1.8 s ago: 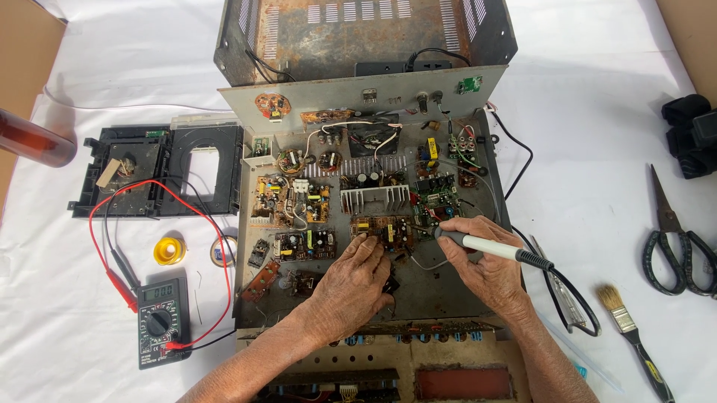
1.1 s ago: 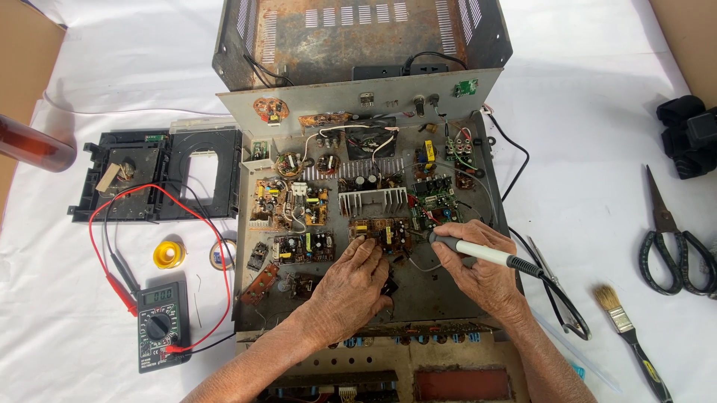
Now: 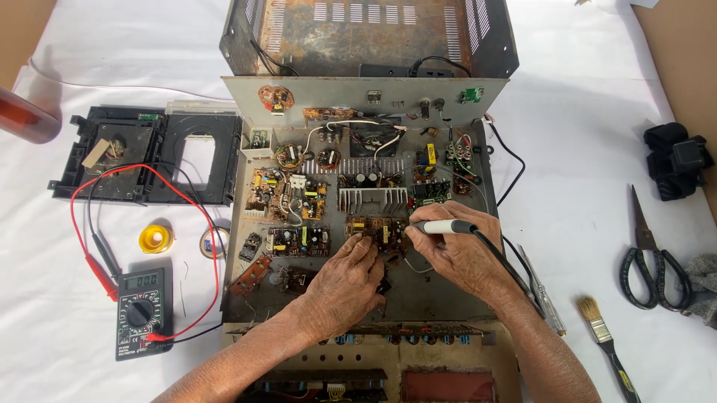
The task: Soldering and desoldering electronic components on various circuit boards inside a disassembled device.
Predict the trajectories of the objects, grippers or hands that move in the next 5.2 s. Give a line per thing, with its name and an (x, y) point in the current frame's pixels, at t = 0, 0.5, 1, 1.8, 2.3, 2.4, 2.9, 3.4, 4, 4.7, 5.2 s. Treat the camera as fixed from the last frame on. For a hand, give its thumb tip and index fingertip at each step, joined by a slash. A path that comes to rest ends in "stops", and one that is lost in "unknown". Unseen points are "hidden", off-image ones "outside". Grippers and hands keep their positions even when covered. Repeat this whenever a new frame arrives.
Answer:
white-handled soldering iron: (435, 227) (429, 221) (446, 213) (522, 222) (475, 249) (456, 252) (421, 244) (416, 233) (418, 231) (428, 224) (411, 220)
left hand: (383, 301)/(383, 256) (382, 301)/(383, 255) (382, 301)/(384, 256) (415, 400)/(412, 341) (404, 380)/(392, 333) (402, 381)/(390, 334) (398, 379)/(391, 335) stops
right hand: (410, 229)/(410, 217) (403, 224)/(408, 217) (416, 218)/(418, 208) (476, 217)/(474, 209) (433, 251)/(429, 233) (418, 254)/(414, 236) (390, 247)/(389, 238) (389, 248)/(387, 233) (392, 237)/(391, 222) (396, 228)/(396, 217) (389, 233)/(384, 213)

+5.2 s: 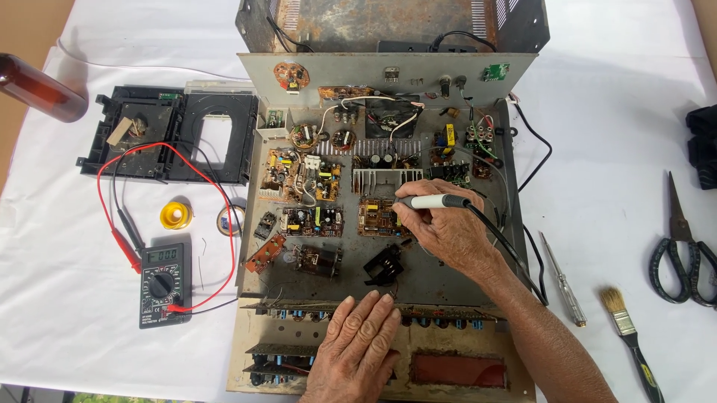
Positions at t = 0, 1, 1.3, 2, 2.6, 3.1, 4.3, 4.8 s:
white-handled soldering iron: (425, 201) (445, 202) (444, 204) (441, 209) (447, 210) (446, 212) (445, 203) (447, 204)
left hand: (403, 356)/(401, 314) (336, 307)/(332, 256) (321, 282)/(320, 243) (353, 257)/(360, 215) (359, 260)/(367, 215) (351, 252)/(367, 214) stops
right hand: (401, 215)/(397, 195) (408, 207)/(407, 198) (406, 214)/(407, 198) (401, 216)/(404, 200) (407, 212)/(409, 200) (404, 210)/(413, 200) (403, 207)/(414, 196) (408, 205)/(414, 188)

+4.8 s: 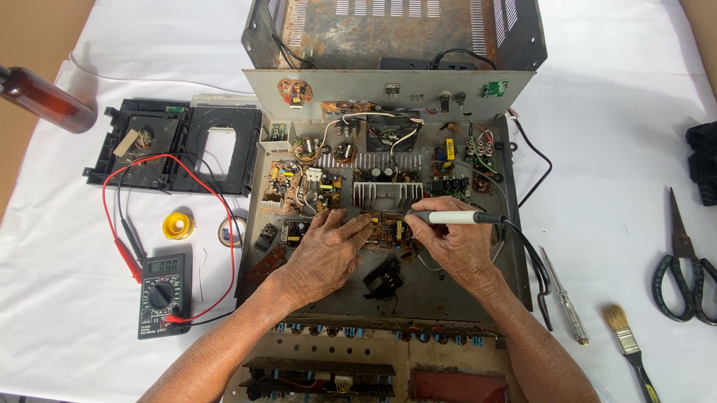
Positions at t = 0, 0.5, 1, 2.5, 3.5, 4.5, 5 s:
white-handled soldering iron: (448, 217) (450, 217) (447, 217) (438, 220) (443, 219) (434, 222) (437, 227)
right hand: (409, 218)/(415, 201) (410, 217)/(414, 201) (409, 218)/(413, 203) (400, 223)/(404, 206) (401, 222)/(408, 206) (404, 228)/(417, 217) (401, 239)/(424, 249)

